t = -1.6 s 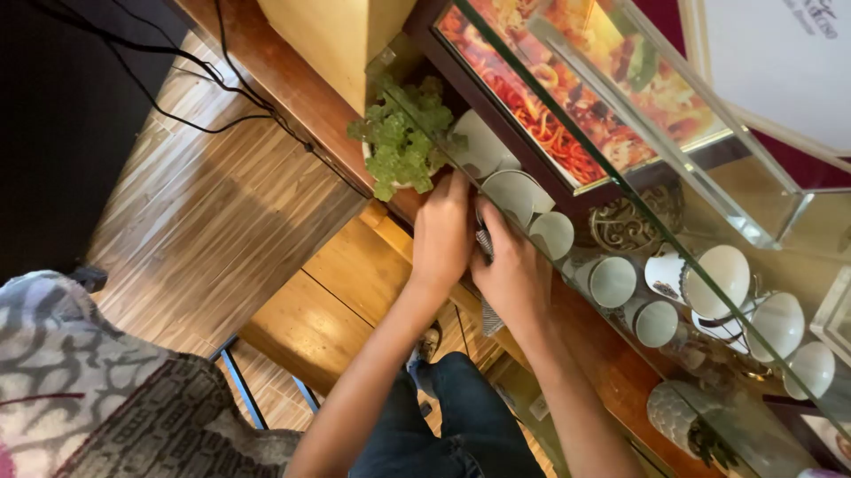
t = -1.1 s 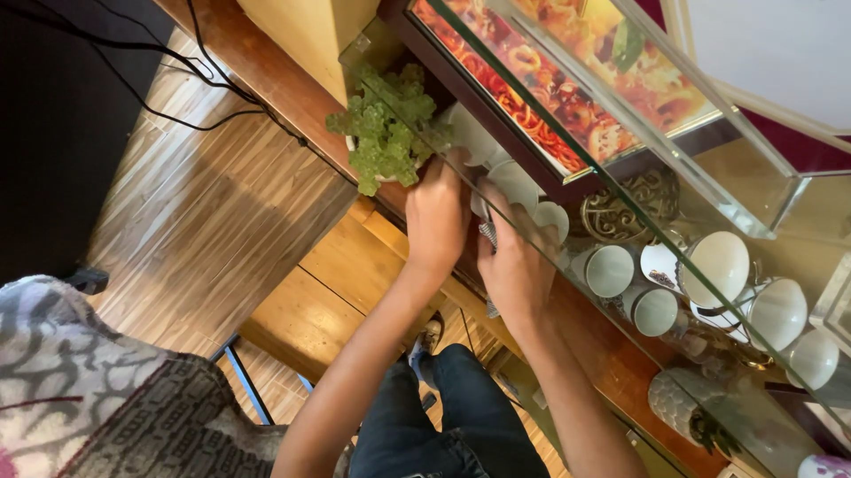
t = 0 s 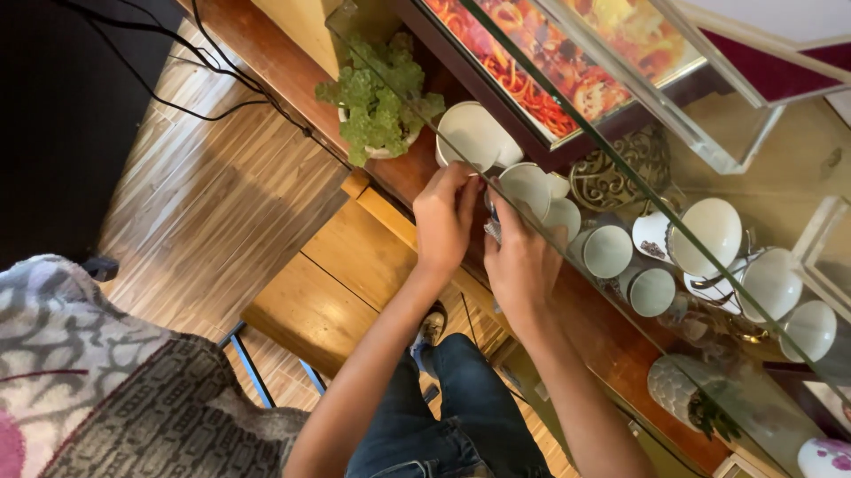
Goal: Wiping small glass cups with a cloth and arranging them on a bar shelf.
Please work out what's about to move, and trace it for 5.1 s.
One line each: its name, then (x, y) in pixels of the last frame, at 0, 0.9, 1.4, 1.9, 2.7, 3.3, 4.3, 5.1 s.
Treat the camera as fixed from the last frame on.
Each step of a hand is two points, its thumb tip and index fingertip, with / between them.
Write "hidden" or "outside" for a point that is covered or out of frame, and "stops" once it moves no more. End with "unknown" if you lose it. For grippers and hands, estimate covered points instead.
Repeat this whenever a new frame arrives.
striped grey and blue cloth: (492, 228) (498, 289) (581, 391) outside outside outside (529, 477) (465, 336)
dark succulent in textured pot: (691, 393) (691, 393) (691, 393) (691, 393) (720, 408) (681, 412) (466, 369) (423, 236)
left hand: (473, 178)/(471, 175) (494, 255)/(488, 241) (564, 347)/(564, 333) (668, 440)/(672, 426) (703, 431)/(749, 390) (681, 445)/(684, 401) (496, 416)/(437, 370) (441, 277)/(378, 216)
right hand: (489, 232)/(492, 185) (495, 280)/(497, 244) (567, 380)/(589, 357) outside/(715, 469) (709, 444)/(751, 434) (692, 462)/(730, 448) (503, 424)/(518, 384) (447, 283)/(466, 234)

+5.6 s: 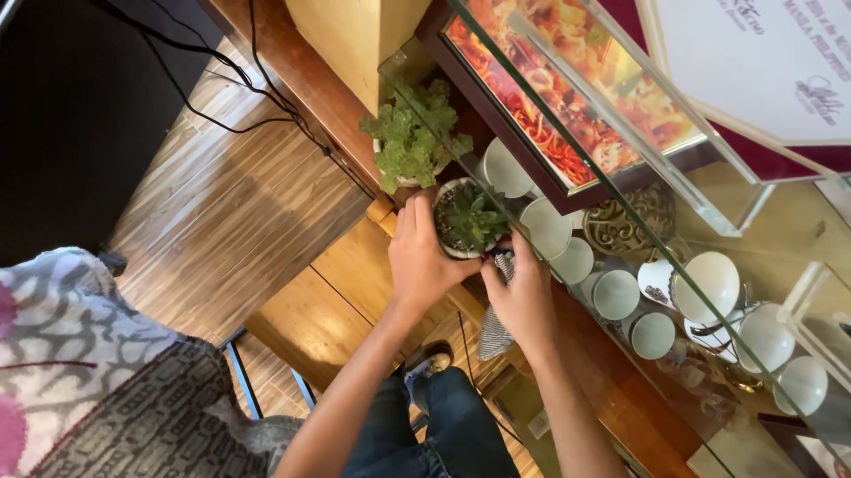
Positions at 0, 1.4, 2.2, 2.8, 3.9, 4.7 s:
striped grey and blue cloth: (496, 308) (558, 383) outside outside (670, 477) (680, 477)
dark succulent in textured pot: (468, 218) (505, 215) stops
clear shot glass: (729, 368) (729, 368) (729, 368) (729, 368) (712, 405) (719, 411)
left hand: (479, 255)/(435, 196) (536, 326)/(534, 316) outside (685, 458)/(694, 445) (667, 417)/(689, 394) (695, 439)/(714, 421)
right hand: (486, 258)/(503, 218) (546, 339)/(550, 314) outside (706, 457)/(711, 445) (671, 440)/(688, 411) (688, 435)/(730, 409)

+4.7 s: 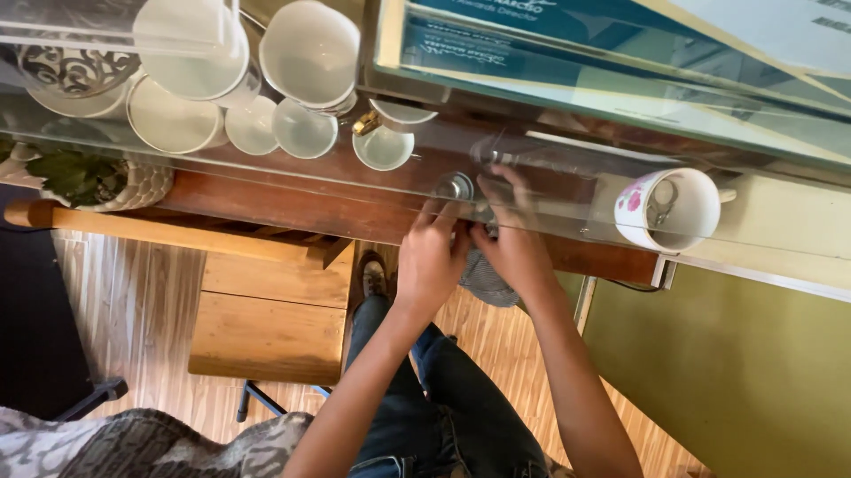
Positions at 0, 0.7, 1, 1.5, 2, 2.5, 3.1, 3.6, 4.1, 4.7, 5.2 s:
striped grey and blue cloth: (487, 272) (490, 290) (507, 279) (520, 276) (518, 291) (539, 289) (536, 285) (537, 302) (543, 292) (543, 337) (518, 354)
clear shot glass: (493, 157) (491, 194) stops
clear shot glass: hidden hidden hidden (528, 183) (525, 184) (537, 197) (528, 197) (531, 204) stops
clear shot glass: hidden hidden hidden hidden hidden (571, 190) (555, 183) (557, 207) (559, 212) (527, 268) (476, 318)
left hand: (461, 230)/(462, 201) (472, 226)/(471, 207) (490, 223)/(489, 200) (513, 214)/(521, 191) (518, 231)/(519, 202) (533, 231)/(536, 201) (544, 224)/(547, 191) (547, 236)/(550, 209) (536, 241)/(543, 220) (537, 304)/(546, 253) (485, 375)/(489, 319)
right hand: (477, 229)/(480, 176) (480, 255)/(482, 224) (506, 230)/(520, 184) (510, 225)/(516, 175) (509, 249)/(512, 220) (536, 238)/(566, 192) (532, 235)/(543, 202) (535, 265)/(548, 227) (557, 241)/(561, 228) (546, 307)/(548, 292) (544, 294)/(522, 294)

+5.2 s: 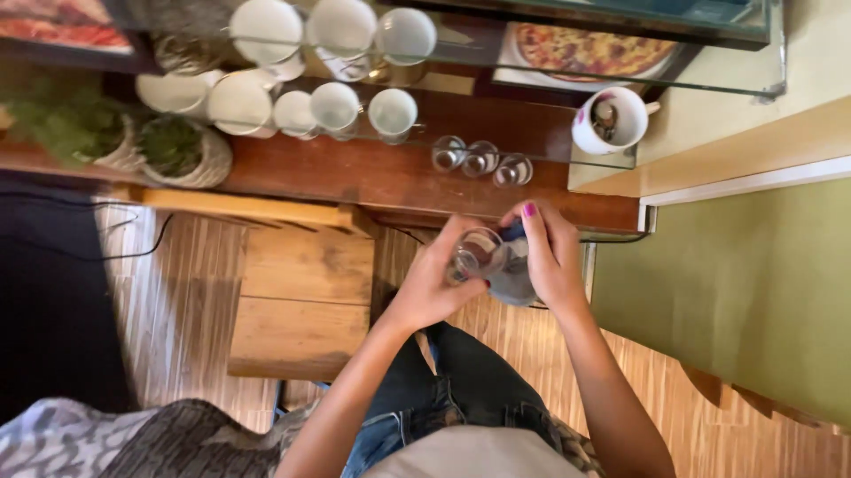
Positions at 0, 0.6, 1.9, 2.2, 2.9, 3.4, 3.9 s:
striped grey and blue cloth: (512, 270) (451, 252) (459, 236) (474, 231) (467, 244) (473, 257) (462, 273)
clear shot glass: (476, 255) (415, 246) (423, 238) (434, 239) (442, 243) (443, 250) (440, 258)
left hand: (483, 283)/(482, 231) (438, 275)/(415, 225) (449, 254)/(423, 206) (444, 247)/(425, 210) (448, 247)/(434, 213) (439, 249)/(437, 217) (452, 266)/(434, 231)
right hand: (527, 209)/(511, 220) (448, 259)/(432, 210) (460, 254)/(436, 222) (461, 244)/(458, 201) (451, 251)/(452, 210) (463, 267)/(461, 224) (455, 276)/(436, 250)

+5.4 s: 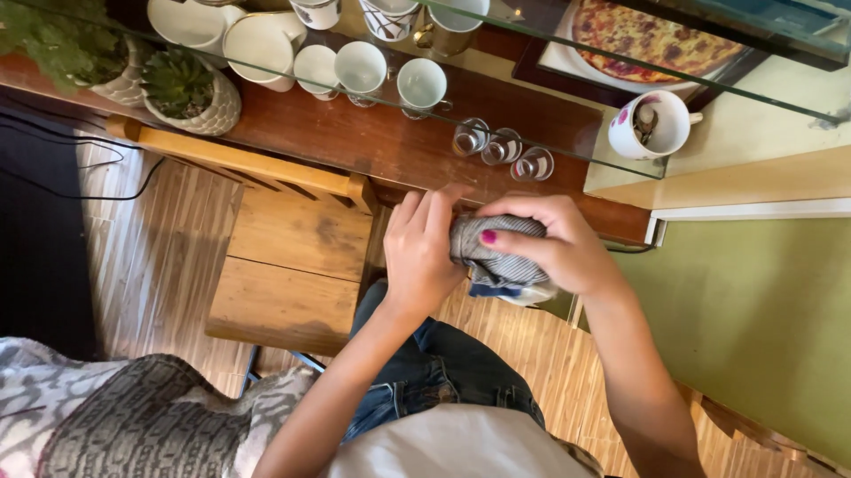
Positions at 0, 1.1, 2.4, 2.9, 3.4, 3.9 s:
striped grey and blue cloth: (503, 255) (486, 257) (504, 234) (483, 223) (476, 242) (497, 242)
clear shot glass: (461, 240) (469, 252) (474, 220) (437, 198) (447, 206) (463, 228)
left hand: (456, 241)/(464, 191) (468, 249)/(482, 205) (475, 231)/(478, 186) (460, 208)/(446, 178) (457, 196)/(449, 186) (488, 219)/(472, 214)
right hand: (491, 243)/(479, 223) (474, 254)/(476, 227) (499, 219)/(487, 204) (505, 217)/(496, 175) (471, 248)/(479, 202) (514, 206)/(496, 194)

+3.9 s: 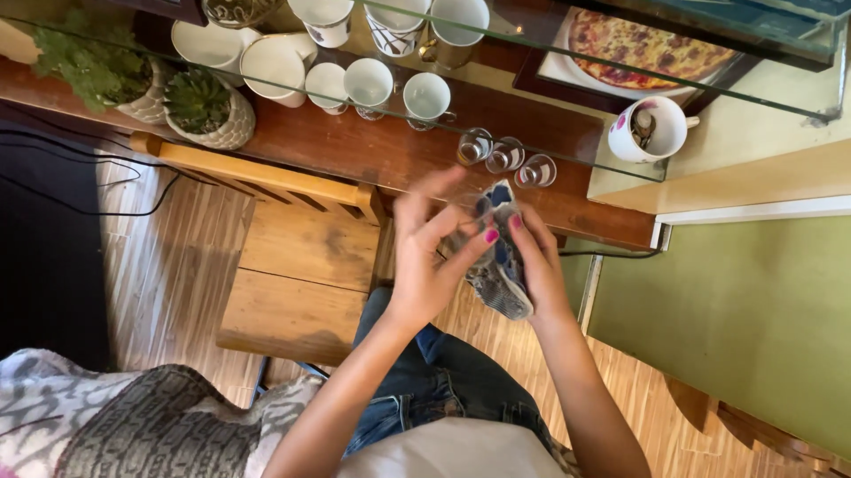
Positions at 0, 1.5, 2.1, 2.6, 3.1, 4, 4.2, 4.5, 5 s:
striped grey and blue cloth: (499, 255) (510, 274) (493, 264) (522, 261) (494, 255) (434, 199) (434, 202) (463, 212) (512, 226)
clear shot glass: (464, 242) (478, 251) (451, 226) (482, 246) (437, 220) (414, 159) (416, 156) (420, 150) (420, 150)
left hand: (487, 234)/(471, 230) (466, 248)/(474, 250) (480, 242)/(445, 198) (490, 279)/(481, 212) (449, 240)/(433, 197) (410, 190)/(406, 141) (412, 187)/(396, 135) (430, 193)/(422, 168) (512, 192)/(513, 177)
right hand: (514, 220)/(497, 208) (511, 249)/(503, 233) (488, 248)/(491, 236) (522, 234)/(513, 215) (484, 245)/(480, 220) (425, 191)/(426, 165) (424, 193)/(427, 166) (456, 202)/(464, 172) (505, 214)/(519, 173)

